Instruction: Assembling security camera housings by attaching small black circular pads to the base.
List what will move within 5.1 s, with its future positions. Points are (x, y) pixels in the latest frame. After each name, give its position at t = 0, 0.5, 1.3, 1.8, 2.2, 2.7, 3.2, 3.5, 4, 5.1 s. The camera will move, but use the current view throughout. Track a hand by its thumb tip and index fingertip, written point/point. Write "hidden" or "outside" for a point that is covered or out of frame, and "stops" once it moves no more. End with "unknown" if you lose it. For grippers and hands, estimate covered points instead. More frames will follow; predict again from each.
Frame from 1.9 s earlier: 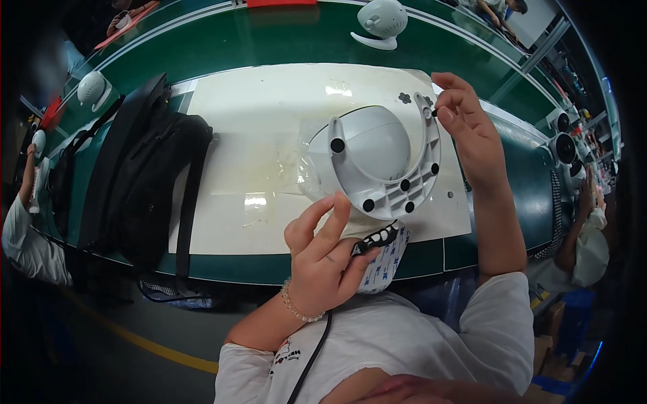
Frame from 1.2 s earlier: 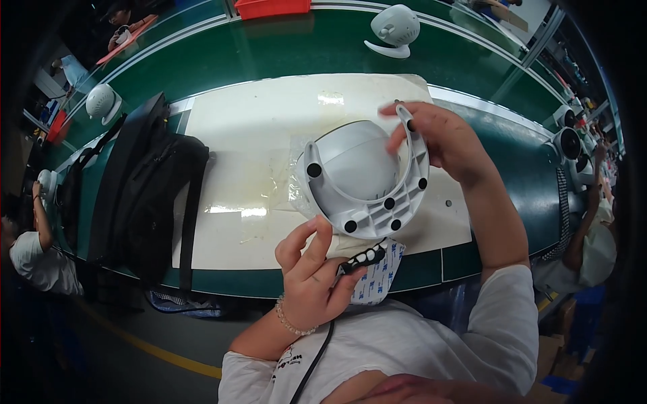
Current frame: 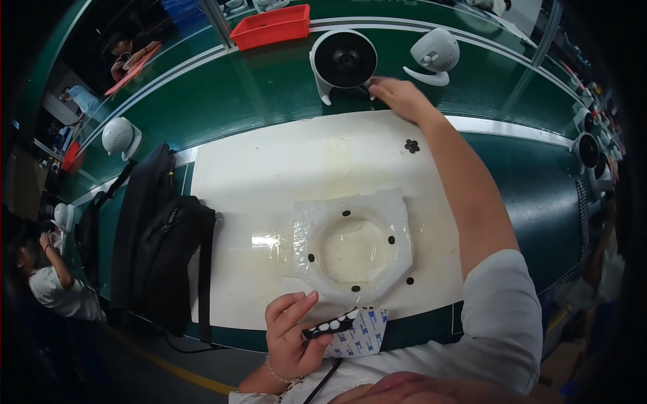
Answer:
white round device with crescent base: (344, 64) (384, 78) stops
white round device with crescent base: (434, 55) (463, 59) (360, 257) (354, 290) (354, 290) (354, 290) (354, 290) (354, 290) (354, 290) (350, 287)
black adhesive pad sheet with 3M backing: (354, 329) (349, 327) (351, 338) (357, 357) (356, 353) (364, 362) (353, 362) (354, 362) (357, 366) (382, 333)
small black round pad: hidden hidden hidden hidden (377, 363) (366, 328) (378, 375) (393, 368) hidden (447, 324)
small black round pad: hidden hidden hidden hidden hidden hidden hidden hidden (358, 365) (398, 295)
left hand: (336, 333)/(320, 321) (333, 327)/(315, 314) (331, 340)/(323, 331) (355, 352)/(339, 344) (353, 345)/(340, 336) (358, 357)/(348, 343) (351, 347)/(343, 345) (348, 345)/(343, 342) (349, 345)/(354, 337) (364, 320)/(369, 310)
right hand: (377, 89)/(379, 84) (452, 78)/(454, 78) (414, 202)/(408, 179) (378, 355)/(370, 347) (383, 354)/(383, 360) (373, 354)/(365, 333) (375, 357)/(369, 380) (378, 353)/(377, 380) (380, 362)/(360, 391) (408, 317)/(399, 334)

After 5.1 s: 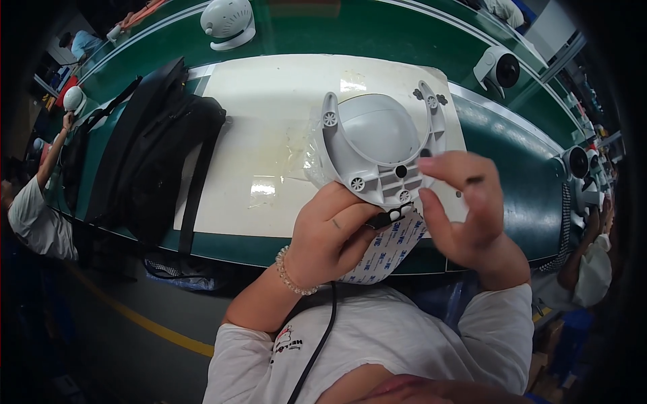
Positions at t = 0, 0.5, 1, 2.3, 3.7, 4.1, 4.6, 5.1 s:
black adhesive pad sheet with 3M backing: (389, 238) (387, 242) (388, 240) (385, 242) (382, 252) (384, 254) (381, 259) (377, 249)
small black round pad: (474, 180) (441, 136) (457, 171) (438, 162) stops
small black round pad: (426, 155) (404, 198) stops
small black round pad: hidden hidden hidden hidden (430, 197) (422, 220) (437, 234) (457, 159)
small black round pad: hidden hidden hidden hidden hidden hidden (390, 228) (415, 171)
left hand: (369, 225)/(380, 206) (369, 224)/(381, 206) (370, 222)/(382, 202) (376, 226)/(376, 211) (382, 249)/(377, 235) (381, 251)/(377, 240) (378, 252)/(372, 240) (365, 244)/(360, 232)
right hand: (422, 209)/(428, 194) (413, 204)/(435, 136) (440, 202)/(453, 176) (420, 226)/(420, 204) (399, 241)/(416, 206) (396, 244)/(411, 226) (401, 248)/(433, 241) (405, 222)/(432, 184)

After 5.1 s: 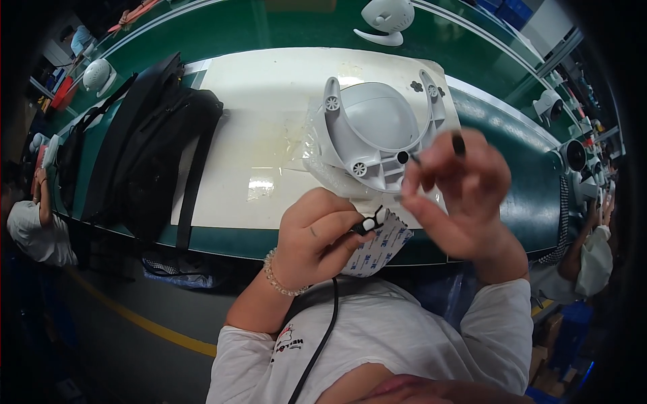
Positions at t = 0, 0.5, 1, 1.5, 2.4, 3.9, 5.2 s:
white round device with crescent base: (382, 131) (360, 122) (371, 130) (348, 130) (385, 128) (479, 47) (479, 47)
white round device with crescent base: (387, 18) (387, 18) (387, 18) (387, 18) (387, 18) (481, 52) (380, 130)
black adhesive pad sheet with 3M backing: (378, 238) (373, 231) (376, 230) (378, 231) (375, 233) (377, 237) (383, 254)
small black round pad: (458, 143) (368, 112) (437, 74) (333, 34) (436, 97) hidden hidden
small black round pad: (414, 160) (359, 131) (389, 119) (355, 112) (330, 121) hidden hidden
small black round pad: (398, 198) (360, 171) (366, 173) (366, 173) (366, 173) hidden hidden
left hand: (367, 234)/(361, 222) (359, 218)/(355, 206) (364, 220)/(356, 208) (364, 221)/(355, 210) (356, 218)/(353, 207) (355, 235)/(352, 220) (377, 244)/(368, 235)
right hand: (407, 210)/(435, 167) (378, 170)/(365, 121) (391, 154)/(392, 66) (357, 106)/(339, 35) (445, 97)/(440, 94) (451, 60)/(459, 60) (387, 247)/(380, 222)

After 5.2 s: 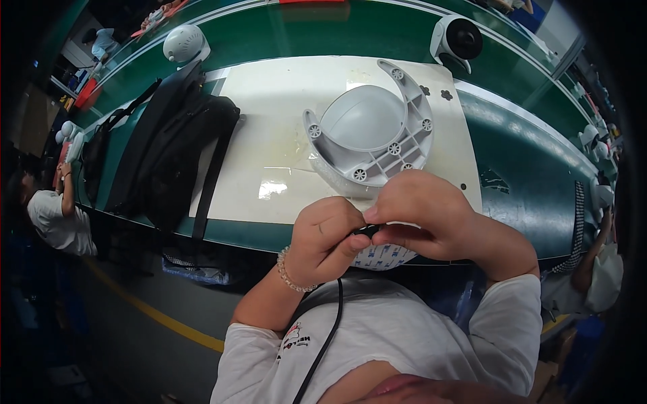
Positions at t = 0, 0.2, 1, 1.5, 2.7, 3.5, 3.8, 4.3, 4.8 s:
white round device with crescent base: (371, 129) (371, 129) (365, 130) (371, 127) (373, 174) stops
black adhesive pad sheet with 3M backing: (376, 247) (383, 253) (374, 233) (376, 229) (375, 245) (353, 258) (353, 274) (350, 276) (360, 298)
left hand: (372, 238)/(365, 229) (366, 233)/(366, 238) (364, 205)/(352, 201) (366, 197)/(353, 191) (348, 244)/(347, 219) (332, 242)/(330, 220) (336, 246)/(332, 226) (333, 265)/(331, 246) (327, 290)/(312, 299)
right hand: (380, 240)/(369, 214) (379, 239)/(375, 220) (404, 151)/(406, 145) (406, 183)/(411, 155) (535, 182)/(470, 126) (419, 232)/(431, 200) (426, 240)/(426, 215) (420, 259)/(419, 236) (407, 285)/(395, 280)

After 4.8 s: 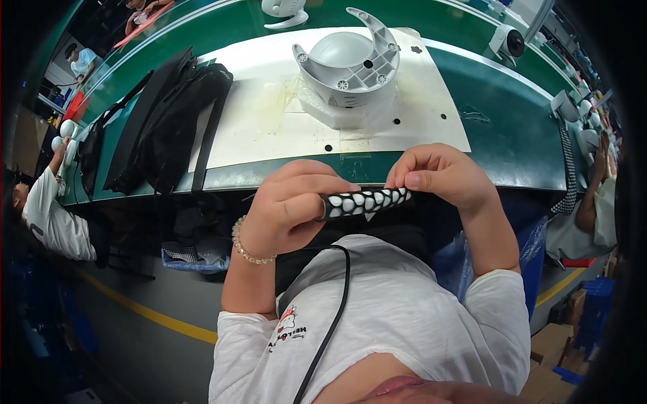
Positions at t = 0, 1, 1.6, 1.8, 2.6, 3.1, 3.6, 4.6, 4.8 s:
black adhesive pad sheet with 3M backing: (364, 202) (327, 144) (307, 121) (306, 129) (316, 155) (306, 161) (322, 155) (361, 129) (366, 126)
small black round pad: hidden hidden hidden hidden (388, 170) (371, 183) (392, 125) (415, 47) (406, 47)
left hand: (329, 204)/(315, 206) (301, 155)/(291, 138) (274, 96)/(268, 95) (274, 95)/(267, 94) (326, 207)/(329, 175) (329, 203)/(341, 181) (343, 184)/(350, 164) (353, 138)/(357, 125) (356, 127)/(358, 118)
right hand: (407, 178)/(395, 183) (469, 148)/(448, 144) (427, 160)/(424, 151) (405, 167)/(412, 135) (359, 206)/(386, 162) (371, 202)/(364, 183) (381, 180)/(381, 152) (401, 88)/(413, 45) (399, 91)/(406, 45)

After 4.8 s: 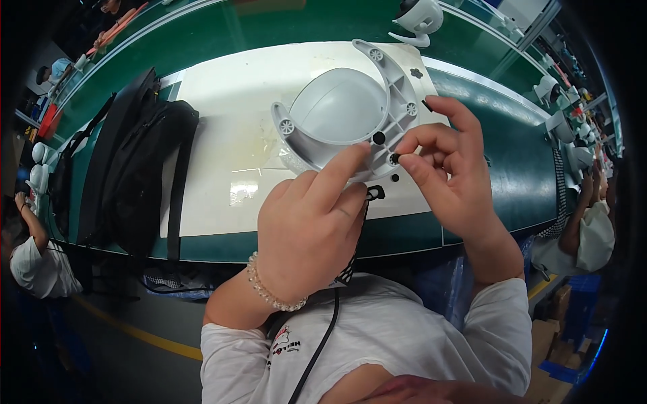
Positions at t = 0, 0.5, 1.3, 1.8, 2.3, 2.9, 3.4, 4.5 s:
white round device with crescent base: (420, 20) (420, 20) (420, 20) (420, 20) (420, 20) (478, 44) (490, 69) (503, 99)
black adhesive pad sheet with 3M backing: (364, 207) (370, 197) (366, 210) (365, 214) (361, 225) (352, 228) (107, 353) hidden
small black round pad: (428, 105) (418, 152) (411, 114) (409, 114) (409, 114) (409, 114) hidden hidden
left hand: (352, 206)/(355, 197) (356, 206)/(359, 193) (356, 207)/(357, 194) (353, 212)/(355, 196) (345, 214)/(344, 203) (340, 222)/(341, 207) (106, 398)/(102, 397) (87, 258)/(77, 255)
right hand: (408, 162)/(426, 99) (419, 187)/(417, 148) (417, 119)/(413, 108) (415, 157)/(407, 115) (453, 89)/(431, 63) (455, 58)/(460, 58) (466, 92)/(470, 87) (485, 122)/(489, 118)

